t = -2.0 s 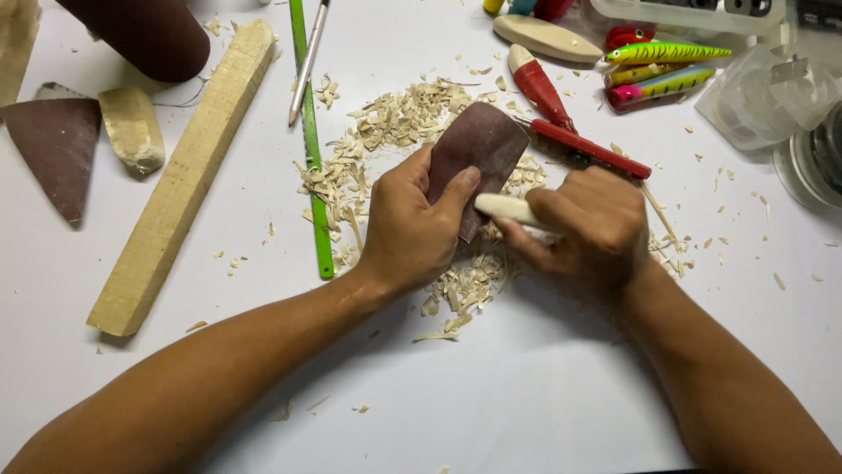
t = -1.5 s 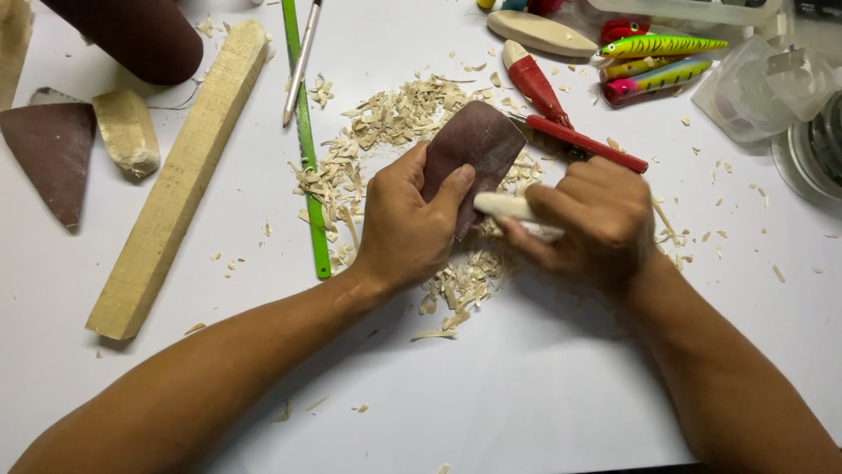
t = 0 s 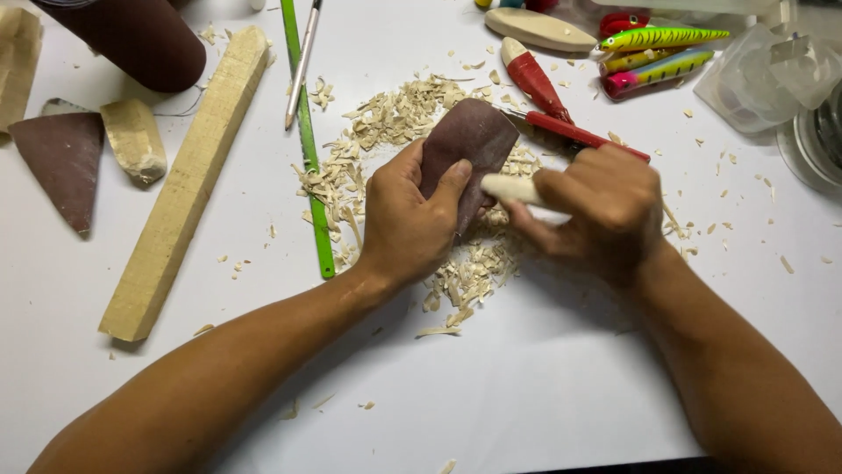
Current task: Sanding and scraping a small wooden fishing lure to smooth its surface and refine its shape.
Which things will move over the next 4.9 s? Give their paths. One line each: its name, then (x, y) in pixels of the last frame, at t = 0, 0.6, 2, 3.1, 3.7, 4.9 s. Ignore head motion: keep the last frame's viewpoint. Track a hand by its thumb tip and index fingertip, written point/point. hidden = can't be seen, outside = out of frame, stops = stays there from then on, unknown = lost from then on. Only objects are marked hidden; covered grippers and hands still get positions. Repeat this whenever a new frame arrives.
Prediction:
whittled pale wooden lure body: (531, 192) (530, 197) (523, 196) (510, 222) (510, 225) (519, 206)
right hand: (504, 196)/(545, 198) (503, 202)/(534, 198) (499, 200)/(531, 202) (486, 225)/(520, 218) (486, 225)/(519, 221) (493, 207)/(525, 207)

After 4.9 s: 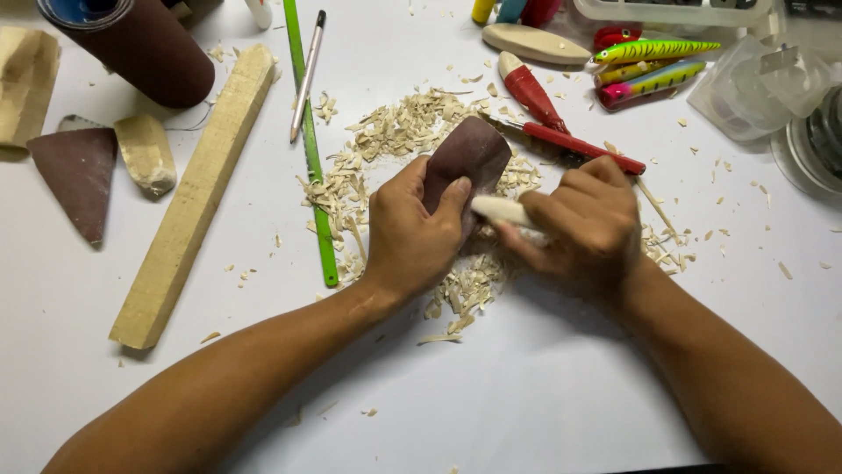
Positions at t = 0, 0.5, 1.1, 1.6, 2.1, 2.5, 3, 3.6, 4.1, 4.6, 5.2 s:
curved maroon sandpaper piece: (466, 165) (465, 165) (468, 163) (470, 160) (475, 161) (471, 161) (469, 161) (461, 156) (498, 167) (486, 164) (486, 164)
whittled pale wooden lure body: (518, 215) (528, 194) (525, 198) (512, 223) (530, 205) (521, 220) (534, 200) (564, 161) (542, 208) (550, 210) (526, 223)
left hand: (458, 180)/(468, 177) (465, 179)/(476, 179) (457, 176)/(468, 176) (472, 179)/(476, 160) (474, 179)/(480, 154) (472, 179)/(476, 160) (474, 177)/(475, 168) (461, 169)/(452, 143) (531, 234)/(504, 135) (518, 230)/(530, 228) (533, 233)/(496, 244)
right hand: (493, 216)/(524, 215) (503, 194)/(535, 196) (504, 197)/(534, 199) (488, 220)/(520, 221) (506, 200)/(545, 210) (496, 222)/(532, 215) (508, 195)/(543, 200) (556, 162)/(562, 152) (570, 169)/(538, 195) (579, 160)/(555, 156) (547, 220)/(533, 200)

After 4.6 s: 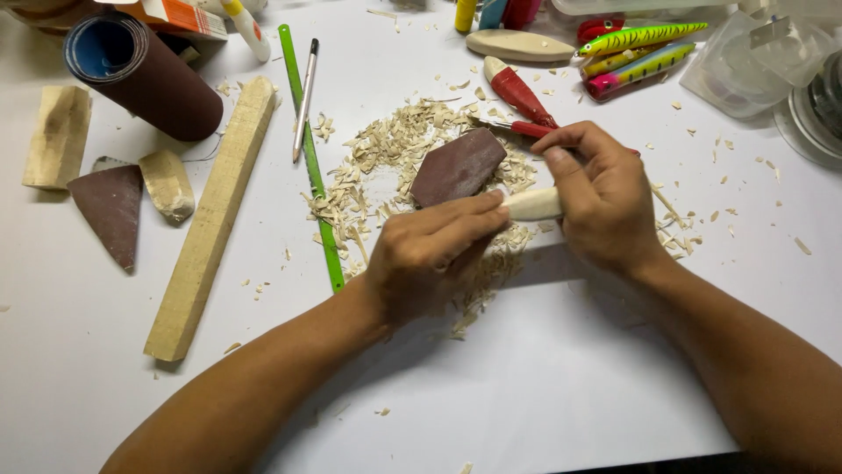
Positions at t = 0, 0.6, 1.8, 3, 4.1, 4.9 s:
whittled pale wooden lure body: (533, 204) (507, 219) (510, 203) (512, 191) (500, 203) (502, 204)
left hand: (501, 226)/(510, 223) (514, 227)/(484, 241) (493, 208)/(468, 221) (494, 204)/(470, 215) (481, 184)/(461, 229) (478, 182)/(465, 230)
right hand: (558, 153)/(536, 152) (520, 213)/(512, 196) (519, 216)/(515, 187) (540, 196)/(549, 161) (517, 223)/(521, 178) (516, 222)/(519, 180)

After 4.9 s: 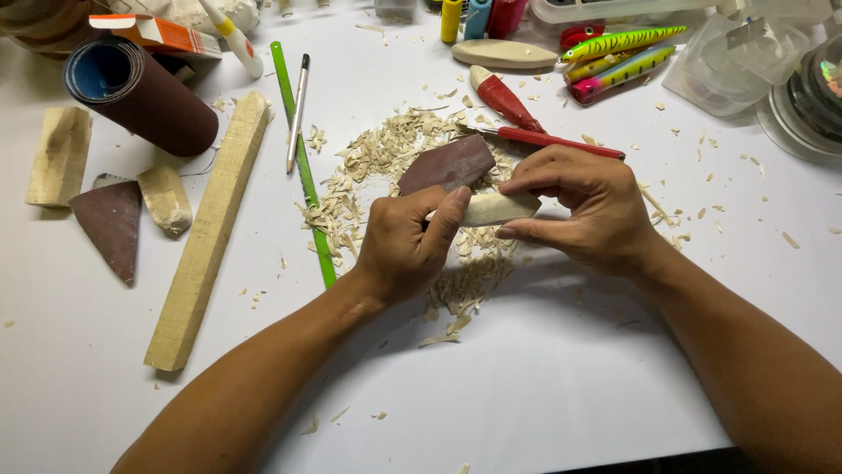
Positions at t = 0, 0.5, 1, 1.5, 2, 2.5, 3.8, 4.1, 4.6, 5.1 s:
whittled pale wooden lure body: (487, 208) (478, 187) (476, 193) (478, 191) (469, 192) (465, 213) (433, 191) (444, 197) stops
red utility knife: (554, 142) (554, 142) (554, 142) (554, 142) (554, 142) (554, 142) (510, 199) (500, 207) stops
left hand: (462, 187)/(452, 235) (467, 183)/(455, 191) (475, 206)/(467, 174) (478, 205)/(462, 169) (482, 208)/(458, 173) (485, 228)/(476, 194) (465, 223)/(467, 166) (504, 222)/(476, 177) (497, 211)/(469, 197) (511, 210)/(477, 171)
right hand: (502, 225)/(503, 184) (511, 205)/(515, 167) (508, 204)/(510, 167) (513, 200)/(516, 170) (523, 182)/(512, 174) (514, 185)/(502, 180) (519, 193)/(519, 189) (483, 206)/(516, 205) (487, 205)/(509, 204) (487, 209)/(508, 205)

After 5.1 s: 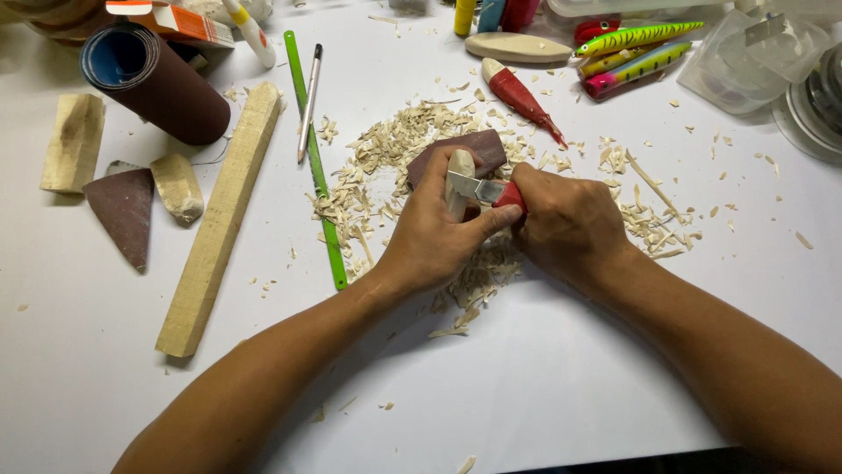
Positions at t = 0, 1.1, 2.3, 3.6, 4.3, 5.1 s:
whittled pale wooden lure body: (458, 186) (464, 194) (467, 192) (465, 195) (462, 186) (440, 159)
red utility knife: (510, 196) (518, 196) (520, 198) (521, 178) (518, 192) (561, 139)
left hand: (524, 204)/(490, 164) (512, 206)/(474, 195) (519, 205)/(474, 189) (516, 182)/(471, 205) (514, 202)/(478, 195) (450, 160)/(456, 148)
right hand: (498, 203)/(520, 199) (508, 197)/(525, 201) (497, 201)/(523, 203) (505, 177)/(531, 188) (497, 190)/(520, 195) (540, 139)/(563, 102)

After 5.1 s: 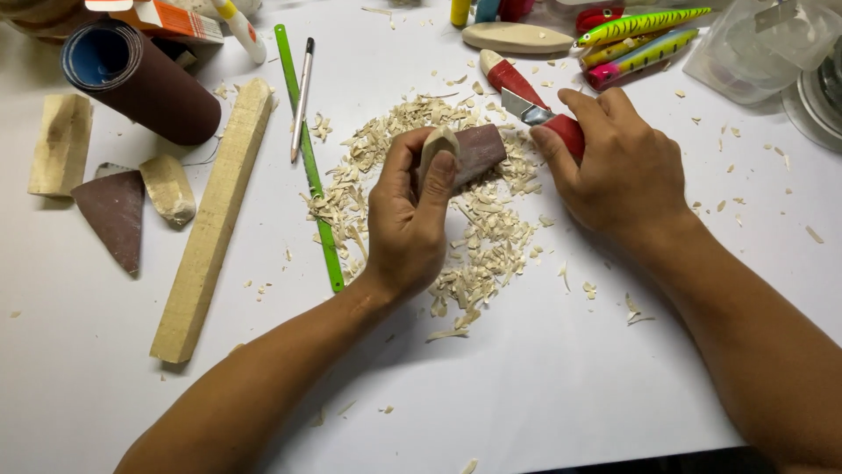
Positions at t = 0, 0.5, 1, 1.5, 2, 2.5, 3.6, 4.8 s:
curved maroon sandpaper piece: (471, 153) (471, 153) (471, 153) (471, 153) (465, 159) (463, 162) (472, 189) (481, 196)
whittled pale wooden lure body: (437, 158) (444, 155) (471, 154) (510, 164) (526, 174) (516, 185) (520, 156) (518, 152)
red utility knife: (563, 133) (552, 130) (599, 147) stops
left hand: (448, 160)/(453, 146) (424, 145)/(402, 139) (453, 163)/(429, 150) (499, 193)/(482, 175) (463, 177)/(444, 144) (461, 180)/(431, 130) (464, 185)/(457, 143) (469, 181)/(458, 135)
right hand: (541, 134)/(565, 95) (540, 131)/(555, 103) (516, 161)/(520, 144) (513, 178)/(494, 164) (541, 165)/(513, 165) (518, 178)/(510, 180) (516, 166)/(489, 147) (515, 159)/(486, 148)

